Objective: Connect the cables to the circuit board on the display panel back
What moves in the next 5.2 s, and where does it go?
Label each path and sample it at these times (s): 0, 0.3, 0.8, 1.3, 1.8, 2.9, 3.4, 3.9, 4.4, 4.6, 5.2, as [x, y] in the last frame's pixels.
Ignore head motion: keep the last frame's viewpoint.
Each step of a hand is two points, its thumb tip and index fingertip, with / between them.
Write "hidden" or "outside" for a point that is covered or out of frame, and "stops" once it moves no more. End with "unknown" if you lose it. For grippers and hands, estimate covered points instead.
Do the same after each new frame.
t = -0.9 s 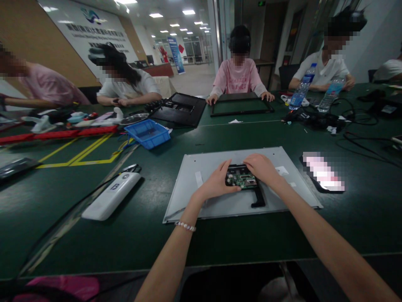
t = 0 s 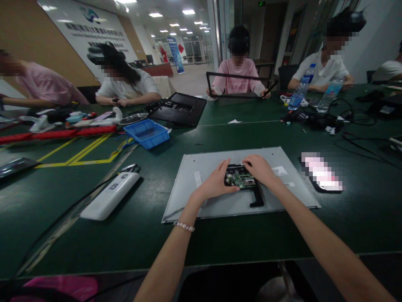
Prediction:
long white tape strip: [198, 179] [198, 179] [199, 180] [202, 182] [206, 185] [209, 188] [209, 188] [209, 190] [210, 189] [211, 192] [202, 183]
small white tape piece: [242, 163] [243, 163] [243, 164] [243, 164] [243, 164] [243, 164] [243, 164] [243, 164] [243, 162] [244, 163] [264, 158]
left hand: [238, 190]/[232, 159] [226, 169]/[226, 154] [198, 178]/[201, 173] [199, 172]/[200, 174] [205, 179]/[205, 171] [209, 185]/[210, 182] [208, 188]/[211, 185] [210, 193]/[208, 182] [218, 190]/[215, 180] [220, 195]/[218, 185] [212, 199]/[214, 200]
right hand: [245, 163]/[242, 164] [250, 162]/[245, 162] [247, 165]/[242, 165] [243, 168]/[236, 167] [217, 207]/[210, 197] [218, 206]/[213, 200] [217, 209]/[214, 202] [220, 209]/[222, 208] [246, 165]/[242, 163] [244, 164]/[242, 165] [268, 160]/[264, 160]

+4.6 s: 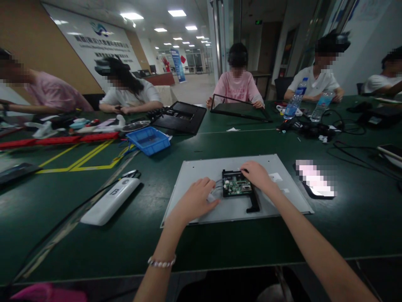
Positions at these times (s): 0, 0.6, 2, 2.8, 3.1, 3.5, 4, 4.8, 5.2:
long white tape strip: [210, 197] [201, 189] hidden [197, 178] stops
small white tape piece: [242, 169] [261, 165] [261, 164] [258, 164] [258, 163] [255, 165] [257, 166] [239, 168] [238, 168]
left hand: [218, 201]/[217, 191] [210, 204]/[213, 206] [233, 190]/[230, 160] [226, 197]/[225, 165] stops
right hand: [242, 170]/[240, 172] [265, 167]/[261, 167] [264, 167]/[261, 164] [262, 167]/[260, 165] [262, 165]/[260, 166] [258, 167]/[256, 167] [259, 170]/[256, 167] [241, 170]/[239, 173] [242, 171]/[240, 173]

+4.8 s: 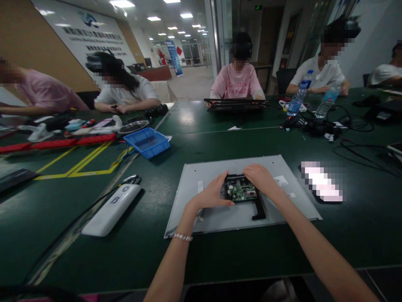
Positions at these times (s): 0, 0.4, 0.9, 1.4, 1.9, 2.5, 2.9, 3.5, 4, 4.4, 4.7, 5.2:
long white tape strip: [200, 186] [200, 186] [200, 186] [200, 186] [200, 186] [201, 190] [207, 190] [209, 202] [208, 200] [212, 206] [214, 206] [212, 203]
left hand: [231, 205]/[229, 171] [232, 205]/[229, 171] [232, 205]/[229, 171] [231, 204]/[229, 171] [229, 190]/[227, 166] [199, 188]/[203, 183] [199, 182]/[201, 184] [201, 197]/[201, 188] [210, 208]/[213, 201] [215, 210]/[212, 196] [221, 211]/[214, 200] [221, 215]/[220, 206]
right hand: [246, 175]/[243, 177] [247, 175]/[244, 177] [246, 174]/[243, 176] [246, 175]/[243, 176] [250, 172]/[246, 173] [251, 175]/[246, 175] [250, 176]/[245, 175] [222, 218]/[214, 211] [221, 232]/[221, 223] [223, 233]/[226, 227] [241, 188]/[236, 186] [248, 177]/[243, 174]

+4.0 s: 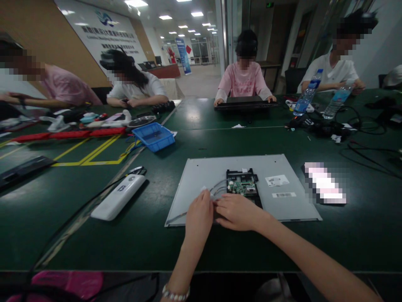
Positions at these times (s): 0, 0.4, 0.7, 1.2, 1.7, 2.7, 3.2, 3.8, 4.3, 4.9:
long white tape strip: [207, 193] [211, 199] [212, 199] [211, 196] [208, 193] [200, 188] stops
small white tape piece: [244, 171] [244, 171] [244, 171] [245, 171] [244, 170] [267, 168] stops
left hand: [209, 201]/[212, 195] [213, 203]/[211, 189] [219, 205]/[213, 193] [219, 208]/[218, 200] [216, 207]/[219, 207] [200, 202]/[207, 199] [203, 198]/[204, 194] [236, 177]/[235, 164] [238, 190]/[234, 167] [240, 196]/[235, 168]
right hand: [218, 223]/[219, 216] [219, 225]/[223, 220] [240, 183]/[235, 181] [247, 173]/[243, 171] [248, 172]/[244, 170] [274, 169]/[268, 167] [274, 171]/[270, 166] [268, 170]/[266, 168] stops

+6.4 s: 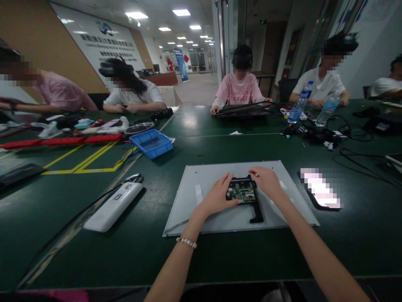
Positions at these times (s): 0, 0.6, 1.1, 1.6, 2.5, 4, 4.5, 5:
left hand: [241, 203]/[235, 174] [241, 202]/[235, 175] [241, 202]/[235, 174] [241, 203]/[235, 174] [240, 203]/[234, 174] [256, 202]/[259, 198] [256, 203]/[261, 196] [232, 182]/[236, 174]
right hand: [252, 174]/[249, 173] [245, 179]/[242, 180] [245, 178]/[242, 179] [245, 177]/[241, 177] [277, 186]/[274, 186] [262, 194]/[262, 193] [263, 191]/[263, 191] [269, 184]/[261, 177]

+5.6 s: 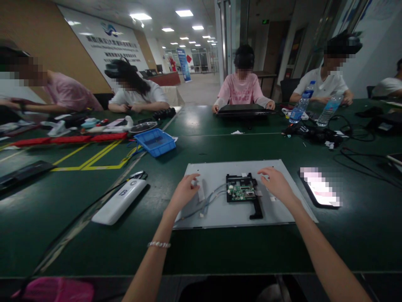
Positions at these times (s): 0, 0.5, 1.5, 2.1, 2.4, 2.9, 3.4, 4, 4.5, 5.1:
long white tape strip: [201, 190] [206, 190] [210, 195] [213, 204] [212, 200] [208, 196] [208, 196] [198, 189] [199, 188] [198, 186]
small white tape piece: [244, 174] [244, 174] [244, 174] [244, 174] [244, 174] [244, 174] [244, 174] [244, 175] [261, 174] [263, 173]
left hand: [199, 187]/[202, 177] [199, 181]/[200, 180] [211, 205]/[214, 197] [215, 208]/[211, 193] [218, 209]/[213, 197] [216, 211]/[219, 212] [215, 211]/[218, 211] [199, 201]/[204, 197] [199, 200]/[204, 200] [223, 204]/[221, 184]
right hand: [263, 177]/[257, 175] [262, 174]/[256, 171] [223, 217]/[218, 210] [223, 229]/[222, 222] [258, 197]/[252, 191] [264, 194]/[258, 192] [280, 187]/[272, 181] [245, 177]/[241, 174] [263, 174]/[259, 176] [249, 203]/[244, 172]

